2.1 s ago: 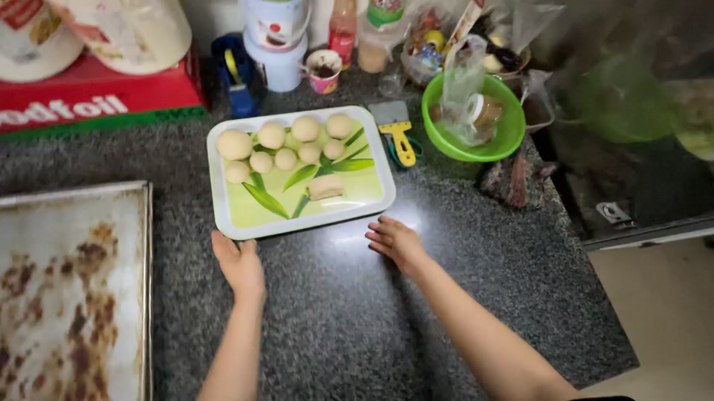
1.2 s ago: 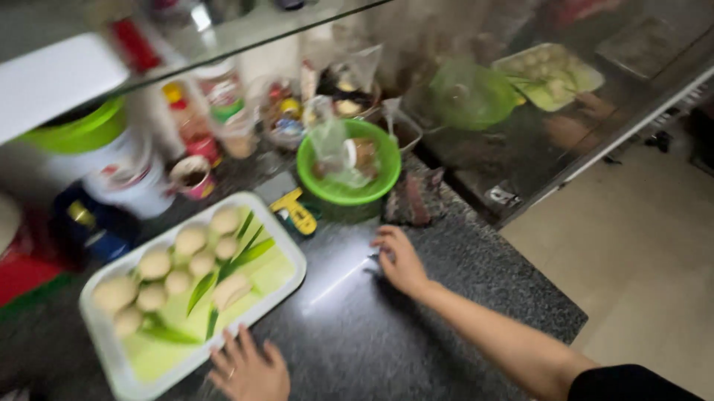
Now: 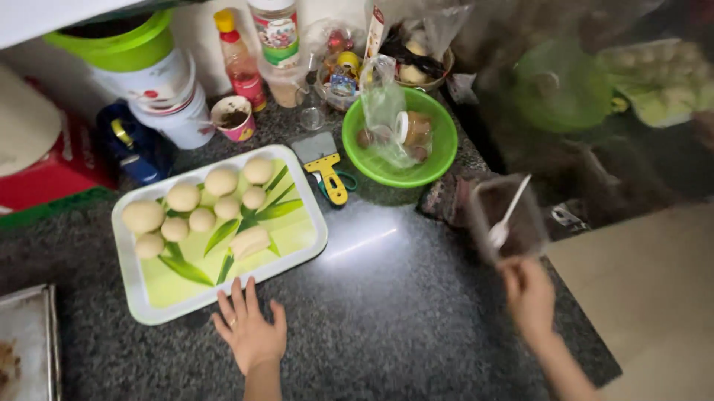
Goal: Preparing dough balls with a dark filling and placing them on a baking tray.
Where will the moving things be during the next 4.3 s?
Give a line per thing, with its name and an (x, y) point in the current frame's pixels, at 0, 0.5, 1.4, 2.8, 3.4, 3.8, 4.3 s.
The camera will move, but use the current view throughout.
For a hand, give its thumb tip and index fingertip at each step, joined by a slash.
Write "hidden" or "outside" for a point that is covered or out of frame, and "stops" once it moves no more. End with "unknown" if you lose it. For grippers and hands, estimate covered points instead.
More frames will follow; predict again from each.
white tray with green leaf print: (220, 233) (217, 270) (228, 357) (228, 357) (244, 347) (214, 342) (214, 342)
clear plastic tub of dark filling: (508, 219) (391, 304) (401, 320) stops
white plastic spork: (508, 217) (389, 293) (395, 320) stops
small dough ball: (253, 197) (253, 197) hidden outside outside outside outside
left hand: (275, 307)/(248, 280) (275, 321)/(263, 301) (280, 305)/(277, 284) outside/(348, 377) outside/(268, 396) outside (358, 396)/(333, 356)
right hand: (508, 276)/(504, 268) (409, 346)/(408, 331) (467, 356)/(463, 352) (452, 333)/(449, 326) (346, 385)/(351, 353) (404, 383)/(394, 375) (455, 358)/(445, 351)

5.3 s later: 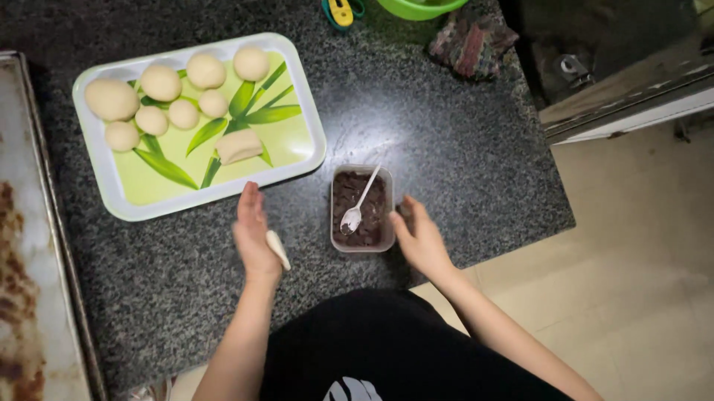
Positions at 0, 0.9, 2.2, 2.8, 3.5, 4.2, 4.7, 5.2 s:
white plastic spork: (359, 204) (359, 204) (370, 228) (352, 238) (355, 233) (367, 219) (399, 198) (382, 194)
small dough ball: (278, 250) (297, 275) (314, 246) (315, 248) (314, 245) (309, 249) (364, 204) (365, 197)
left hand: (250, 209)/(246, 179) (300, 271)/(302, 264) (309, 236)/(310, 232) (306, 236)/(314, 230) (304, 235)/(312, 225) (301, 242)/(307, 232) (363, 214)/(351, 185) (380, 209)/(361, 179)
right hand: (391, 216)/(405, 199) (349, 228)/(342, 222) (381, 225)/(383, 225) (365, 241)/(363, 239) (363, 235)/(366, 234) (376, 222)/(375, 222) (410, 206)/(408, 204) (384, 213)/(388, 202)

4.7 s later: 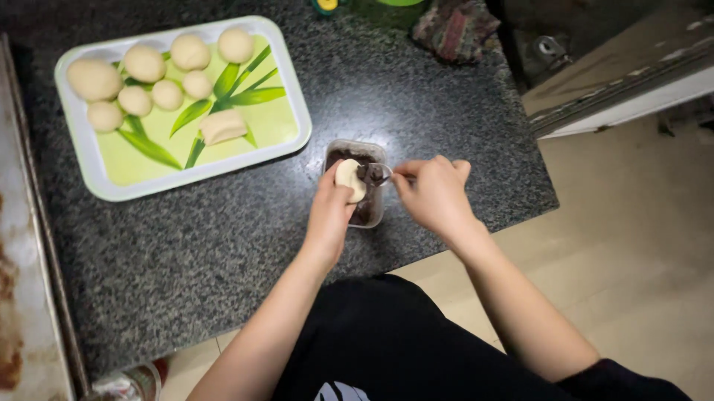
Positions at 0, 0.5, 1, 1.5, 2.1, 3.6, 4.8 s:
white plastic spork: (385, 174) (367, 167) (367, 181) (390, 174) (374, 187) (346, 199) (346, 199)
small dough ball: (350, 180) (352, 174) (348, 180) (335, 190) (331, 194) (332, 220) (332, 207)
left hand: (349, 189)/(337, 163) (366, 185)/(347, 156) (353, 181)/(336, 161) (330, 194)/(329, 170) (324, 194)/(328, 174) (332, 220)/(332, 163) (310, 169)/(352, 187)
right hand: (396, 181)/(395, 180) (369, 185)/(373, 176) (385, 194)/(374, 182) (417, 186)/(400, 177) (389, 194)/(380, 173) (339, 227)/(345, 220) (334, 213)/(338, 194)

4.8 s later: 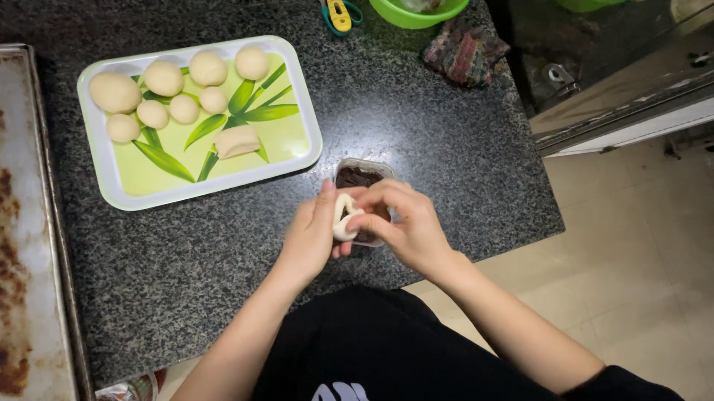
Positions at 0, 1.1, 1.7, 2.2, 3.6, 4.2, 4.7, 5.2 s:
small dough ball: (346, 217) (347, 230) (344, 235) (346, 224) (288, 196) (249, 222) (236, 218) (236, 222)
left hand: (327, 179)/(366, 199) (330, 175)/(351, 243) (341, 174)/(347, 247) (326, 163)/(349, 235) (253, 157)/(294, 216) (209, 167)/(282, 240) (189, 184)/(260, 241) (190, 181)/(265, 209)
right hand: (348, 223)/(353, 205) (348, 239)/(358, 223) (345, 244)/(355, 231) (346, 233)/(358, 222) (307, 213)/(309, 168) (262, 225)/(263, 215) (239, 213)/(246, 205) (245, 221)/(251, 214)

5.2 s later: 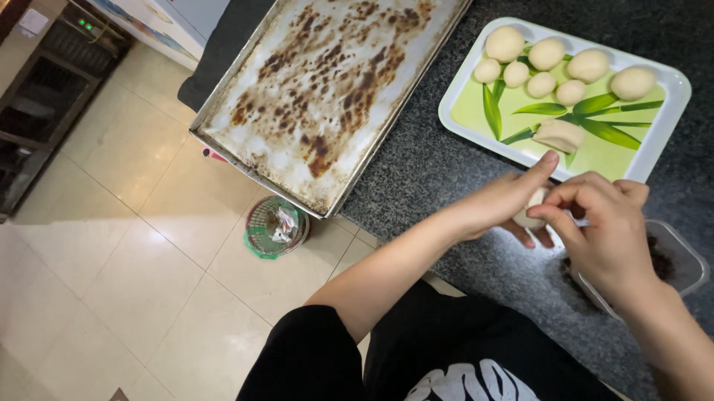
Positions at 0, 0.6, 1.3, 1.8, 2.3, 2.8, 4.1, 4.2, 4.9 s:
white plastic spork: (606, 298) (606, 298) (606, 298) (606, 298) (606, 298) (606, 298) (606, 298) (639, 305) (635, 307)
small dough ball: (532, 209) (529, 198) (521, 202) (525, 226) (523, 233) hidden (474, 192) stops
small dough ball: (570, 92) (570, 92) (570, 92) (570, 92) (570, 92) (570, 92) (542, 238) (529, 244) (554, 242)
left hand: (554, 158)/(561, 220) (535, 143)/(555, 197) (524, 144)/(533, 220) (550, 177)/(530, 251) (546, 209)/(547, 222) (457, 192)/(449, 181) (542, 253)/(552, 227) (530, 264)/(540, 233) (598, 276)/(615, 226)
right hand: (534, 214)/(545, 213) (529, 207)/(541, 183) (525, 199)/(538, 196) (501, 248)/(535, 199) (513, 232)/(553, 192) (584, 280)/(579, 270) outside (699, 330)/outside outside

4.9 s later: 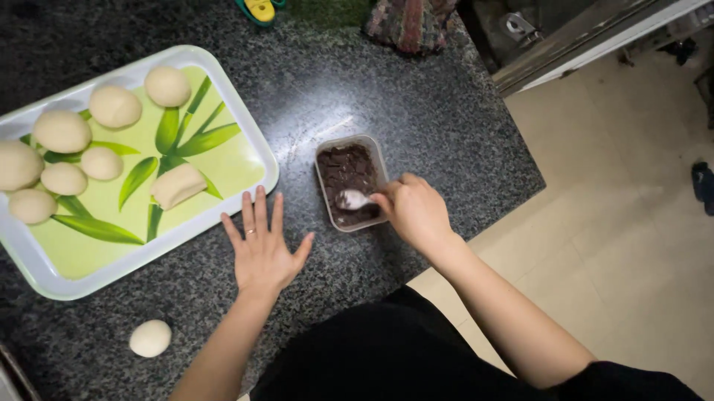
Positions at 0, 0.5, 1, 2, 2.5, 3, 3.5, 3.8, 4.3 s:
clear plastic tub of dark filling: (351, 183) (351, 183) (345, 180) (348, 187) (356, 195) (363, 195) (363, 187) (361, 192) (357, 195)
white plastic spork: (361, 199) (367, 182) (347, 165) (341, 173) (370, 192) (371, 215) (342, 203) (349, 187) (371, 190)
left hand: (310, 237)/(278, 197) (286, 227)/(259, 194) (326, 217)/(318, 200) (315, 225)/(312, 205) (315, 230)/(315, 208) (327, 238)/(327, 211) (322, 224)/(325, 197) (320, 225)/(324, 197) (324, 221)/(329, 191)
right hand: (377, 201)/(387, 199) (383, 190)/(384, 189) (359, 178)/(354, 178) (355, 189)/(346, 189) (383, 199)/(385, 204) (383, 229)/(389, 237) (362, 222)/(348, 210) (368, 208)/(359, 197) (393, 198)/(393, 204)

